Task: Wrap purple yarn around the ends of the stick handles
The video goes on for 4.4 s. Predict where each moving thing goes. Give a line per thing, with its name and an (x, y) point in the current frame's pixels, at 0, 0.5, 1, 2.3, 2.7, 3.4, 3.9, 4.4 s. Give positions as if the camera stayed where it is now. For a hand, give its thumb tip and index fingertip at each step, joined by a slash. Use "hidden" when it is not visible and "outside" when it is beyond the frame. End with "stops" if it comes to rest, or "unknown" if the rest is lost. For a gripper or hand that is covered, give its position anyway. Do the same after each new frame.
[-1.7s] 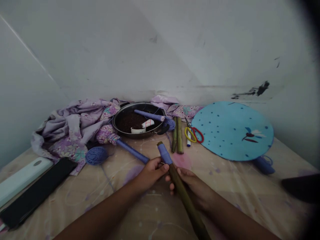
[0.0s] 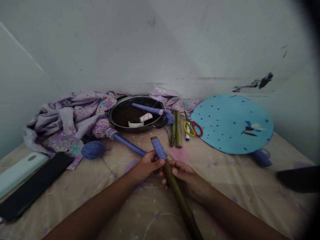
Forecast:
bamboo stick with purple yarn wrapped at one end: (175, 188) (178, 188) (173, 187) (172, 189) (174, 189) (189, 190) (191, 192) (189, 193)
left hand: (166, 162)/(166, 160) (167, 163)/(167, 161) (168, 162)/(168, 160) (167, 159)/(167, 160) (167, 163)/(166, 158) (172, 166)/(173, 163) (174, 170)/(171, 165) (173, 170)/(172, 166)
right hand: (172, 170)/(166, 167) (173, 168)/(166, 168) (173, 169)/(168, 167) (172, 175)/(171, 164) (173, 173)/(167, 163) (177, 165)/(171, 167) (176, 164)/(170, 169) (176, 162)/(173, 171)

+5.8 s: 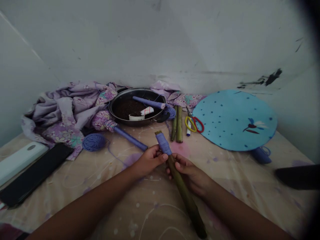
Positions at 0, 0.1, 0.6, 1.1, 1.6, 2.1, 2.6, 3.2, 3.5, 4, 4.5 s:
right hand: (175, 166)/(170, 160) (175, 164)/(169, 160) (177, 165)/(170, 160) (173, 164)/(167, 161) (174, 168)/(170, 161) (174, 165)/(169, 159) (174, 166)/(168, 160) (174, 167)/(170, 159) (175, 162)/(173, 154) stops

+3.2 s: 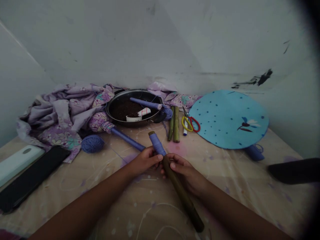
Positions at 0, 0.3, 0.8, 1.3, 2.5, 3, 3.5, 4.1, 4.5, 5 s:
bamboo stick with purple yarn wrapped at one end: (175, 181) (176, 180) (178, 177) (178, 177) (177, 177) (176, 180) (177, 181) (180, 182) (177, 185) (183, 179)
ball of purple yarn: (93, 143) (93, 143) (93, 143) (93, 143) (93, 143) (93, 143) (93, 143) (98, 143) (100, 143) (108, 142)
left hand: (164, 156)/(161, 157) (165, 160)/(164, 156) (166, 158)/(165, 155) (165, 155)/(164, 155) (166, 154)/(164, 157) (166, 155)/(164, 156) (168, 157)/(166, 157) (167, 162)/(164, 158) (166, 161)/(165, 159) (166, 159)/(160, 161)
right hand: (170, 166)/(166, 159) (171, 162)/(169, 153) (173, 160)/(169, 151) (172, 160)/(170, 153) (172, 160)/(168, 158) (170, 160)/(166, 155) (170, 165)/(169, 158) (170, 166)/(167, 163) (172, 161)/(165, 165) (173, 160)/(174, 157)

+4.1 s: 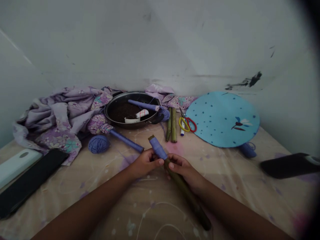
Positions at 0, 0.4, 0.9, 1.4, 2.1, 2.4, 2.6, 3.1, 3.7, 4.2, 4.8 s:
ball of purple yarn: (98, 144) (101, 145) (108, 144) stops
left hand: (166, 162)/(163, 158) (165, 161)/(164, 159) (165, 159)/(159, 161) (164, 158)/(157, 160) (164, 163)/(163, 159) (167, 163)/(166, 163) (167, 163)/(166, 165) (167, 162)/(163, 160) (165, 159)/(160, 160) (161, 155)/(161, 157) (162, 154)/(158, 156)
right hand: (169, 165)/(166, 162) (171, 160)/(164, 165) (172, 160)/(172, 157) (172, 158)/(166, 161) (169, 160)/(163, 166) (168, 157)/(165, 169) (167, 156)/(166, 170) (167, 159)/(167, 172) (169, 160)/(167, 165) (171, 160)/(164, 166) (171, 160)/(167, 161)

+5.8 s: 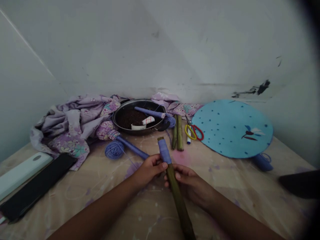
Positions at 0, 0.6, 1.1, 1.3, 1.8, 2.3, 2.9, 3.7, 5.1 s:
bamboo stick with purple yarn wrapped at one end: (174, 187) (175, 190) (177, 190) (178, 190) (181, 189) (182, 186) (181, 186) (181, 184) (178, 182)
right hand: (175, 176)/(168, 169) (174, 178)/(168, 171) (174, 183)/(169, 173) (175, 177)/(170, 172) (175, 173)/(170, 172) (175, 172)/(173, 170) (176, 173)/(170, 170) (178, 168)/(171, 172) (176, 167)/(175, 160)

